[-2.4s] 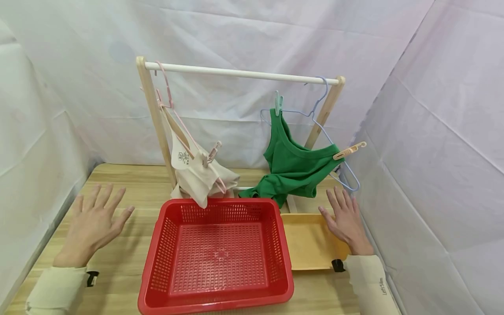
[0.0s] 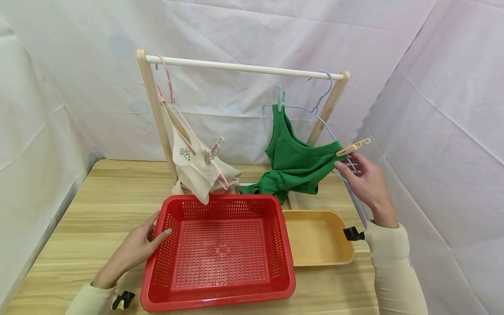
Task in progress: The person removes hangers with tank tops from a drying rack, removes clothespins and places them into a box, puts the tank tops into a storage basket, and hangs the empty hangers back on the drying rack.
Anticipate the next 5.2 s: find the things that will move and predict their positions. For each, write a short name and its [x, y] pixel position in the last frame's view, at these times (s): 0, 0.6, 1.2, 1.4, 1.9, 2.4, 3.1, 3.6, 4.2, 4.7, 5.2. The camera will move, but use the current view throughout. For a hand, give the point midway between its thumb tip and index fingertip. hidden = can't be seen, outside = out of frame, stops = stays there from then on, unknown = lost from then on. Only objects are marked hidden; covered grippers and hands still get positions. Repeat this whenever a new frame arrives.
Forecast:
blue wire hanger: [316, 113] [315, 113] [315, 113] [315, 113] [312, 112] [313, 108] [313, 103] [312, 106] [305, 116] [304, 122] [305, 125]
green tank top: [295, 164] [295, 164] [295, 163] [295, 163] [294, 163] [295, 162] [295, 160] [295, 163] [292, 171] [287, 176] [285, 181]
mint green clothespin: [281, 99] [281, 99] [281, 99] [281, 99] [280, 98] [280, 95] [277, 89] [270, 90] [256, 101] [246, 104] [247, 104]
peach clothespin: [352, 148] [351, 148] [350, 149] [350, 149] [350, 147] [352, 144] [356, 143] [360, 149] [362, 157] [364, 166] [354, 176]
right hand: [340, 159] [336, 160] [333, 160] [333, 160] [334, 160] [336, 158] [341, 159] [345, 167] [346, 177] [348, 185] [341, 193]

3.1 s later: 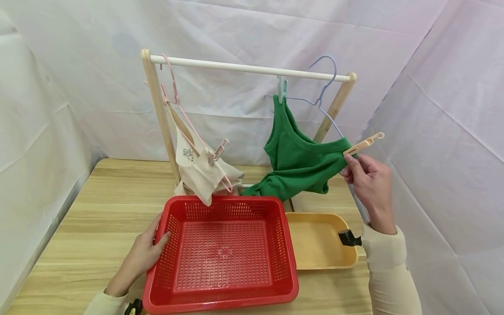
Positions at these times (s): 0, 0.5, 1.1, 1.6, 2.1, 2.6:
blue wire hanger: [318, 104] [317, 108] [309, 117] [309, 123] [310, 127] [312, 132]
green tank top: [299, 162] [299, 165] [296, 174] [291, 179] [289, 183] [280, 190]
mint green clothespin: [282, 90] [275, 91] [260, 102] [251, 105] [251, 105] [245, 106]
peach clothespin: [362, 145] [366, 151] [368, 160] [370, 169] [361, 179] [354, 188]
right hand: [346, 161] [350, 170] [352, 180] [354, 188] [347, 196] [345, 202]

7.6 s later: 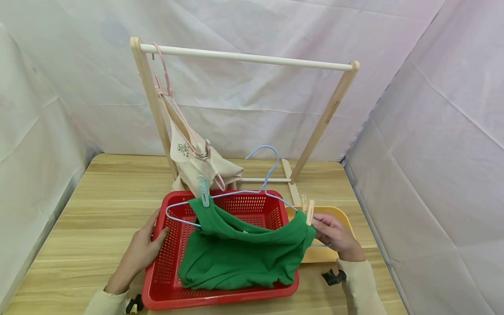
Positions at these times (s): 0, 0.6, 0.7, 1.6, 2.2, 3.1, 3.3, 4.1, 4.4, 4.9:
blue wire hanger: [263, 190] [264, 190] [263, 190] [256, 188] [254, 188] [251, 191] [250, 194] [245, 196] stops
mint green clothespin: [204, 192] [211, 192] [211, 193] [208, 194] [207, 194] [203, 201] [202, 203] [196, 207] stops
peach clothespin: [310, 211] [307, 209] [306, 209] [298, 206] [295, 205] [295, 206] [296, 206] [291, 206] [290, 205] [288, 203]
left hand: [164, 218] [164, 218] [164, 218] [164, 218] [166, 219] [192, 207] [198, 202] [199, 210] stops
right hand: [309, 228] [304, 223] [303, 224] [298, 223] [298, 222] [298, 223] [299, 224] [294, 224] [291, 221] [290, 221]

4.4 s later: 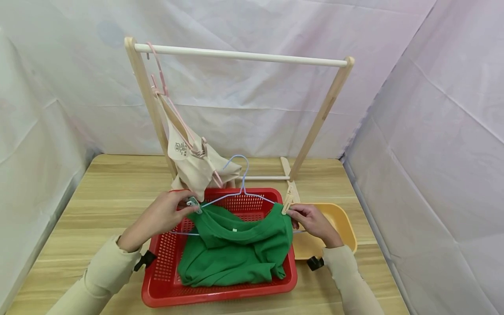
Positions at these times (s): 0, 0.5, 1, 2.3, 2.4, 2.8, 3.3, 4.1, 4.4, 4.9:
green tank top: [235, 248] [235, 247] [236, 246] [238, 250] [240, 251] [242, 254] [243, 258] [235, 230] stops
mint green clothespin: [194, 205] [193, 205] [193, 203] [227, 216] [232, 217] [248, 222] [269, 227] [289, 230] [292, 231] [294, 231]
peach clothespin: [287, 202] [285, 201] [285, 200] [282, 194] [282, 194] stops
left hand: [197, 209] [198, 208] [198, 205] [230, 219] [235, 220] [252, 225] [273, 229] [296, 233] stops
right hand: [289, 219] [288, 218] [288, 218] [286, 211] [286, 211] stops

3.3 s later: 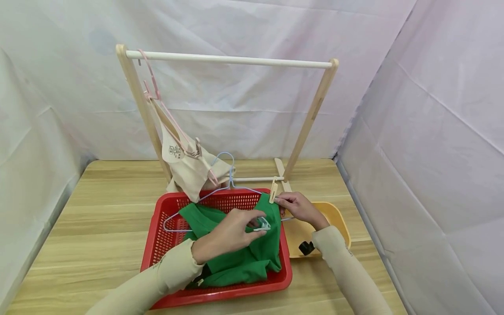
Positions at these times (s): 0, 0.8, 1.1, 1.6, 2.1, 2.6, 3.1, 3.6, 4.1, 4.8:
green tank top: [239, 258] [230, 230] [230, 228] [231, 229] [232, 230] [231, 230] [231, 230] [227, 232] [239, 256] [231, 248]
mint green clothespin: [262, 225] [282, 228] [285, 229] [287, 229] [289, 231] [288, 232] [291, 241] stops
left hand: [266, 227] [290, 231] [293, 232] [293, 233] [292, 234] [291, 236] [294, 236] [283, 235] [254, 229] [201, 215]

